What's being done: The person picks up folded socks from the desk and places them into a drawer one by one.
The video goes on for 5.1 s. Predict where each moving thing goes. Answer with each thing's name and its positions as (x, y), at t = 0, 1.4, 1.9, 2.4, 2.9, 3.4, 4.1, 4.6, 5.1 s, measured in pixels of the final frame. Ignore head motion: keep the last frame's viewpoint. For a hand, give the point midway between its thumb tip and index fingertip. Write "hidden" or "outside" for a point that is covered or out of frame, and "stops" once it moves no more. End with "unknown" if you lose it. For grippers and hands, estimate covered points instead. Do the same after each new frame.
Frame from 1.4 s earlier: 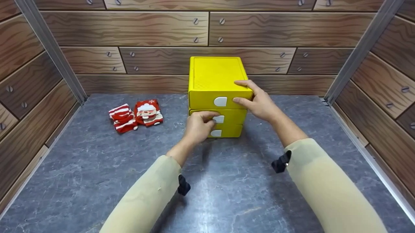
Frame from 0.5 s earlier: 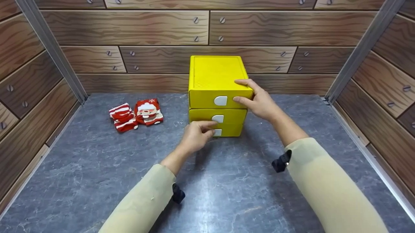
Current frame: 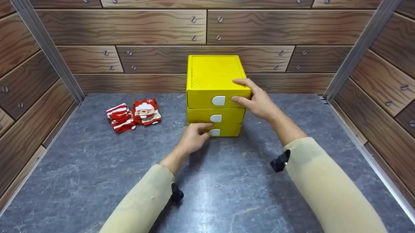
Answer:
yellow plastic drawer with white tab: (222, 130) (217, 136) (217, 141) (218, 147) (219, 151) (219, 153) stops
left hand: (219, 132) (223, 145) (223, 152) (224, 163) (225, 169) (224, 172) (225, 176) (224, 177) (210, 171)

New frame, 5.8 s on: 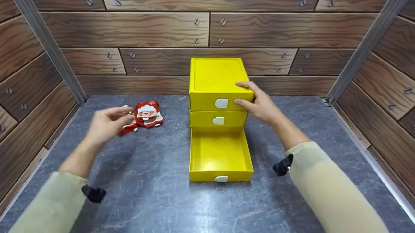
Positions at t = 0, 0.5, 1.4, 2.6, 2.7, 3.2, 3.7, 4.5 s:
red and white striped folded socks: (128, 123) (128, 123) (125, 119) (126, 138) (126, 138) (126, 142) (132, 143) (155, 143)
left hand: (142, 117) (123, 109) (133, 122) (136, 141) (136, 141) (138, 142) (144, 141) (165, 141)

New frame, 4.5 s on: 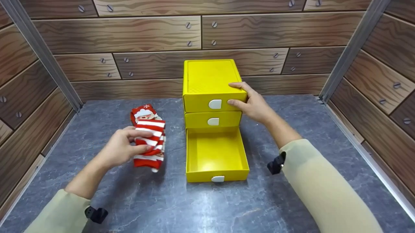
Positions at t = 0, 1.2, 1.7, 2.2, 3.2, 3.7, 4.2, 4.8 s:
red and white striped folded socks: (150, 145) (204, 149) (221, 148) (227, 151) stops
left hand: (161, 143) (213, 147) (229, 148) (236, 153) (236, 158) (236, 158) (226, 153) (177, 129)

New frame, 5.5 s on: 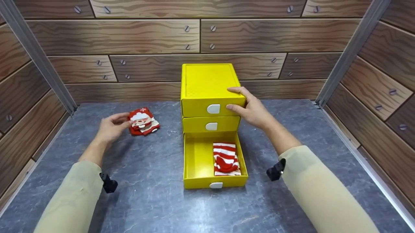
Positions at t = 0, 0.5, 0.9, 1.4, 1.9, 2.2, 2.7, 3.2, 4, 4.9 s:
red Santa-face folded socks: (143, 122) (142, 121) (142, 122) (144, 126) (150, 133) (151, 131) (152, 131) (153, 132) (155, 134) (160, 136)
left hand: (139, 121) (144, 124) (149, 127) (152, 135) (154, 138) (155, 132) (159, 131) (161, 133) (162, 134) (166, 135)

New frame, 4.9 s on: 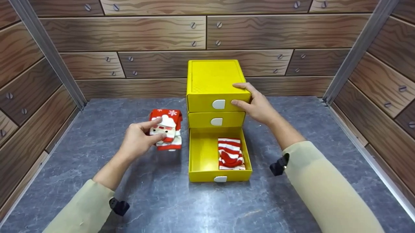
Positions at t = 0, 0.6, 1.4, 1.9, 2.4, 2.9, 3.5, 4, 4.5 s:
red Santa-face folded socks: (166, 129) (186, 143) (202, 147) (205, 148) (206, 150) stops
left hand: (172, 130) (191, 142) (208, 144) (211, 146) (213, 150) (211, 152) stops

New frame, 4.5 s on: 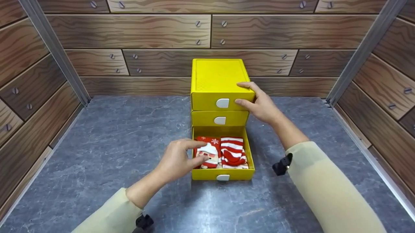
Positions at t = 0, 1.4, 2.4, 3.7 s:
yellow plastic drawer with white tab: (222, 157) (222, 157) (223, 152) (221, 141)
left hand: (214, 153) (227, 182) (230, 172) (224, 146)

